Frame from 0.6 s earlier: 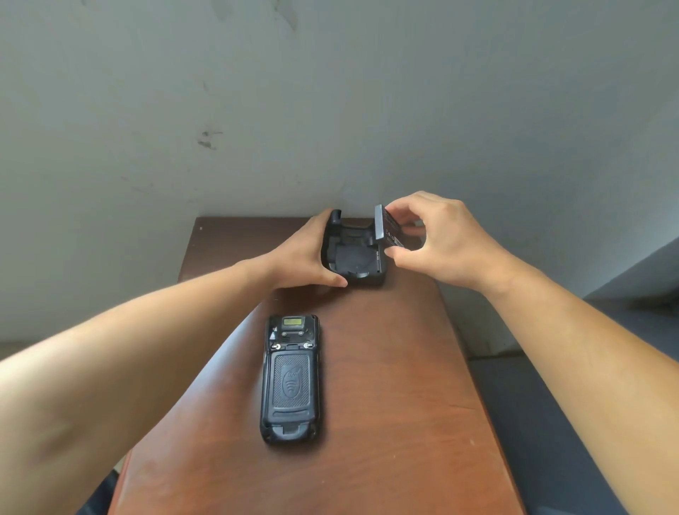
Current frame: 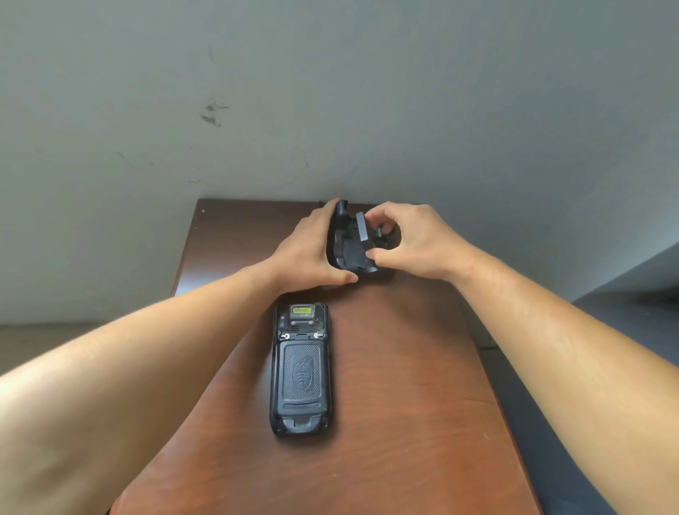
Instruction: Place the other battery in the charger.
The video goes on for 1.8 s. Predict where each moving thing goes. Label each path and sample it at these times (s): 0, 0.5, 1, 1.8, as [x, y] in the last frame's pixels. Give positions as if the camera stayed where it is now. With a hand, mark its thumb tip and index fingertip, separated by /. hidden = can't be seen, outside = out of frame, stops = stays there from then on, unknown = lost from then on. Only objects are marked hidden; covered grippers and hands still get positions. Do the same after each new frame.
black rectangular battery with label: [367, 233] [372, 243] [364, 250] [365, 249]
left hand: [357, 279]/[342, 202] [357, 279]/[344, 206] [357, 279]/[344, 207] [352, 283]/[327, 198]
right hand: [372, 253]/[364, 225] [374, 261]/[368, 231] [361, 266]/[358, 233] [358, 259]/[364, 214]

